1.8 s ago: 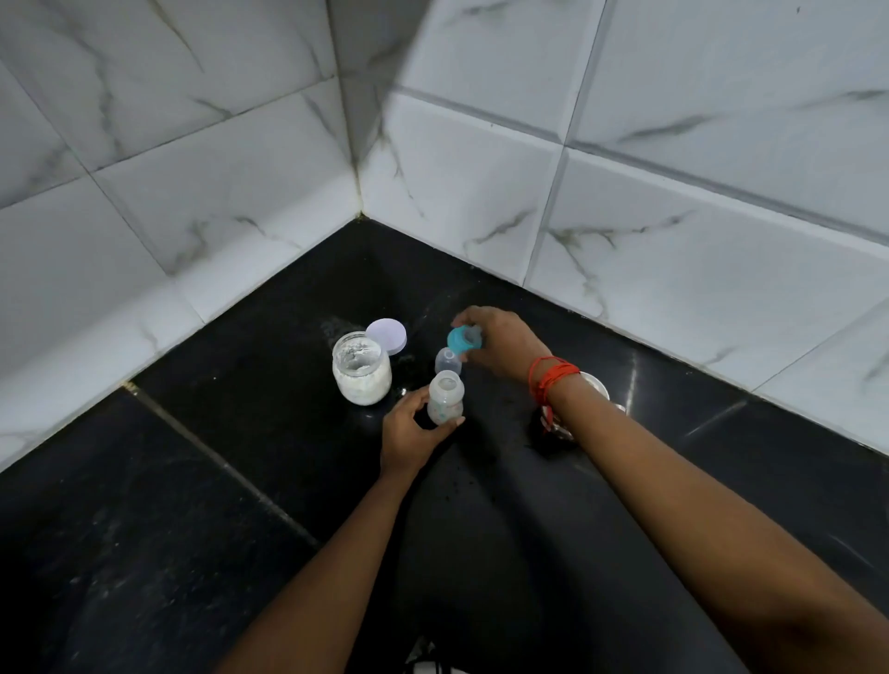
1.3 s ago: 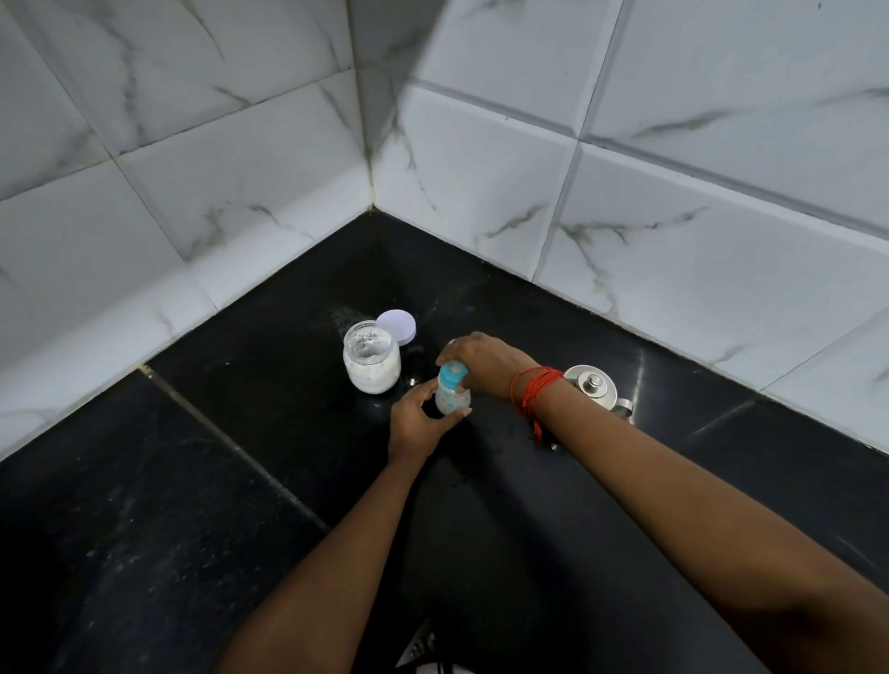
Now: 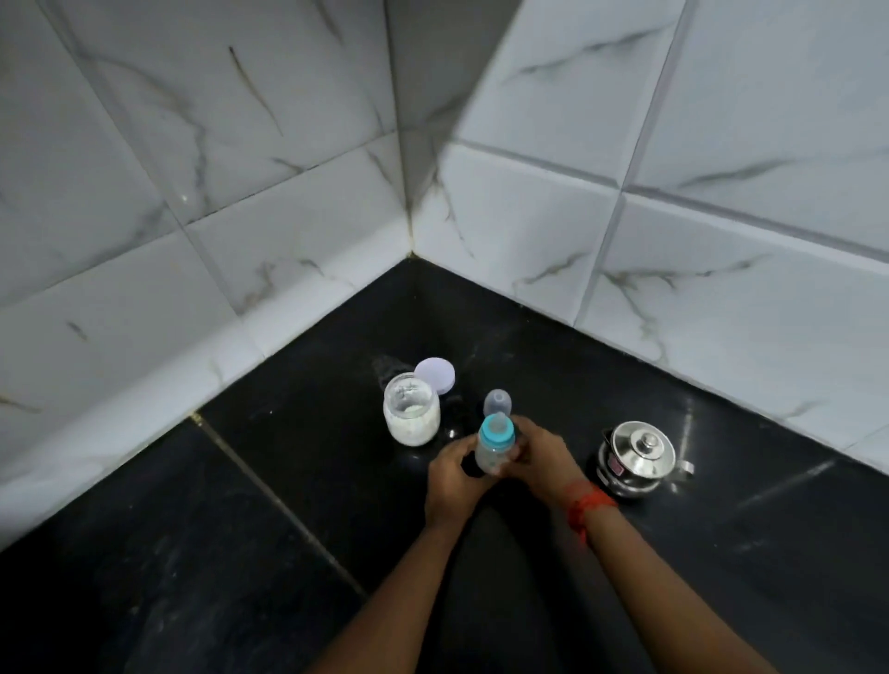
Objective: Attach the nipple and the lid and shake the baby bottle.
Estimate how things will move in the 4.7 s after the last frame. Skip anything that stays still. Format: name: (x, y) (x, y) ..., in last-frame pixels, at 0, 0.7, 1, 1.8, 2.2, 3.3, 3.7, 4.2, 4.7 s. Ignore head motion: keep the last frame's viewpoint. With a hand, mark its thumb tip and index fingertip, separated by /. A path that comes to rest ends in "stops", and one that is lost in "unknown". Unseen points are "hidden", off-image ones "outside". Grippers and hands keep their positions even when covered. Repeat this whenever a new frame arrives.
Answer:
clear baby bottle: (493, 453) (494, 452) (494, 452) (493, 453) (492, 453) (589, 477) (605, 442) (547, 474) (582, 453)
nipple with teal ring: (497, 431) (498, 429) (496, 427) (495, 436) (497, 430) (605, 430) (662, 406) (564, 436) (637, 416)
clear bottle cap: (497, 403) (503, 377) (499, 394) (495, 430) (498, 416) (619, 407) (704, 398) (575, 410) (678, 409)
left hand: (509, 471)/(505, 449) (511, 472)/(484, 440) (509, 471)/(481, 440) (511, 468)/(487, 442) (509, 475)/(486, 440) (498, 485)/(455, 437) stops
right hand: (494, 467)/(495, 431) (522, 385)/(492, 364) (518, 400)/(479, 378) (504, 436)/(474, 413) (474, 446)/(487, 424) (639, 358)/(578, 407) (710, 361)/(607, 403) (616, 363)/(554, 396) (625, 377)/(580, 361)

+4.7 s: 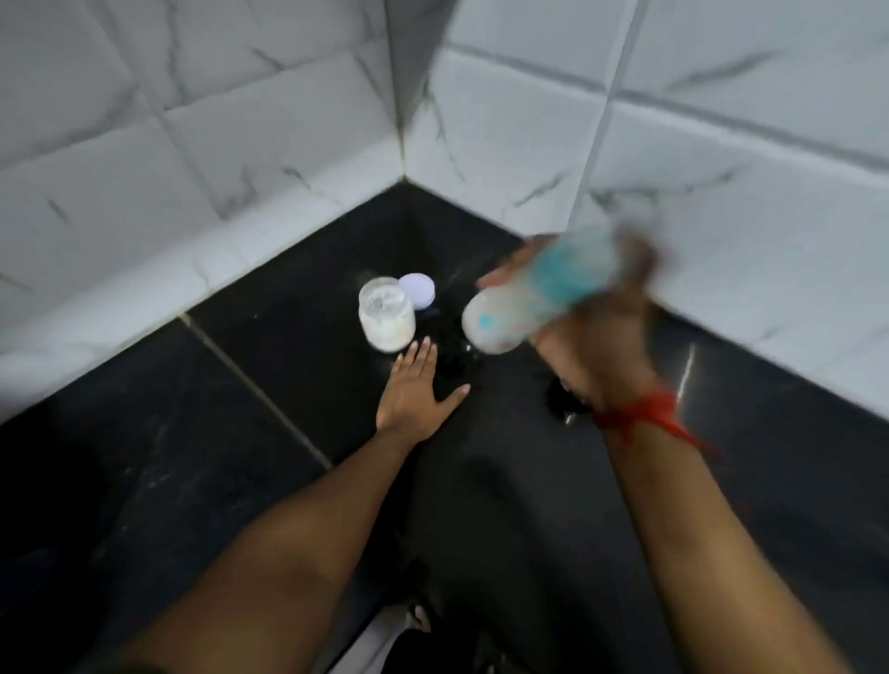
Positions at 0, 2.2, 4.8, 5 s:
clear baby bottle: (510, 310) (589, 272) (584, 292) (570, 311)
nipple with teal ring: (563, 274) (695, 243) (643, 243) (619, 266)
clear bottle cap: (594, 257) (753, 238) (679, 214) (649, 235)
right hand: (550, 230)/(515, 223) (584, 185)/(516, 237) (725, 173)/(612, 217) (717, 187)/(593, 256)

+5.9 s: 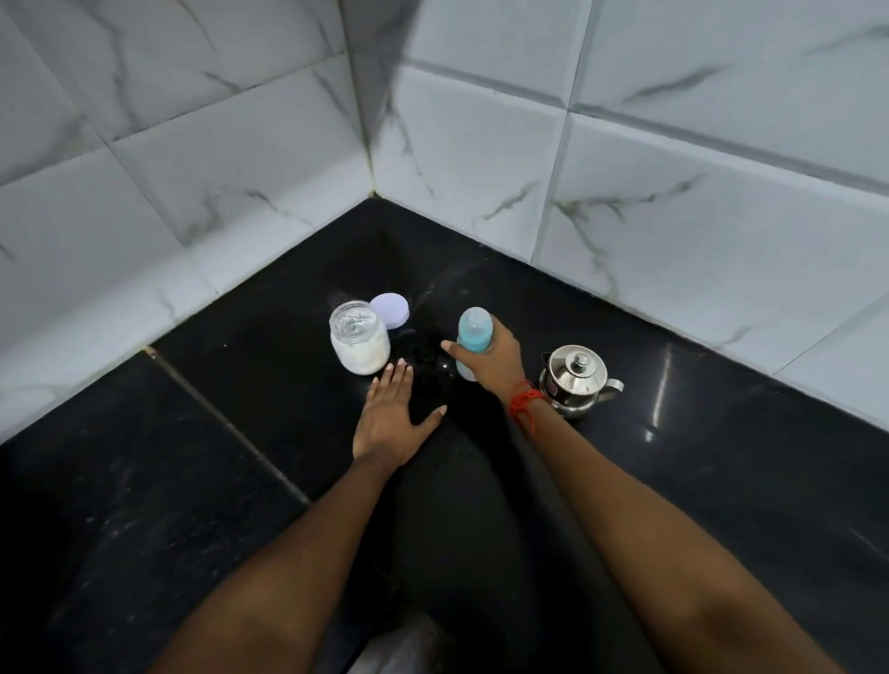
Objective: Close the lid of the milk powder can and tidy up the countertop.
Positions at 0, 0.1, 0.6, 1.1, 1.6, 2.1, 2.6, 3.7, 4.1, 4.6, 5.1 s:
lavender jar lid: (389, 310) (389, 310) (389, 310) (389, 310) (383, 308) (369, 279) (352, 321) stops
left hand: (440, 404)/(405, 363) (442, 403)/(405, 363) (437, 401)/(407, 369) (386, 362)/(332, 324) (382, 360)/(354, 316) (380, 366)/(351, 318) (382, 365)/(349, 324) (370, 357)/(348, 337) (391, 383)/(321, 348) (429, 435)/(388, 409) (427, 431)/(387, 404)
right hand: (442, 347)/(465, 331) (442, 354)/(464, 337) (455, 341)/(497, 315) (413, 295)/(400, 250) (387, 325)/(379, 310) (379, 304)/(354, 259) (366, 340)/(337, 303) (332, 329)/(342, 314) (393, 318)/(404, 274) (562, 404)/(579, 356) (555, 389)/(577, 350)

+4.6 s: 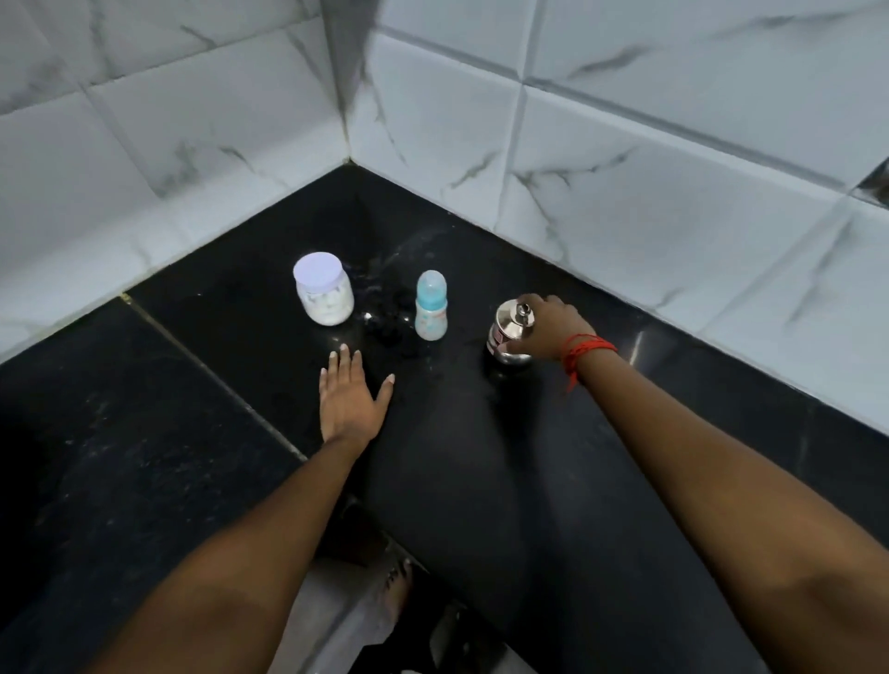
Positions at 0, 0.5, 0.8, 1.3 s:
small steel kettle: (513, 332) (517, 331) (486, 229) (386, 287)
right hand: (502, 345)/(522, 306) (498, 333)/(521, 302) (474, 244)/(482, 201) (397, 296)/(364, 251)

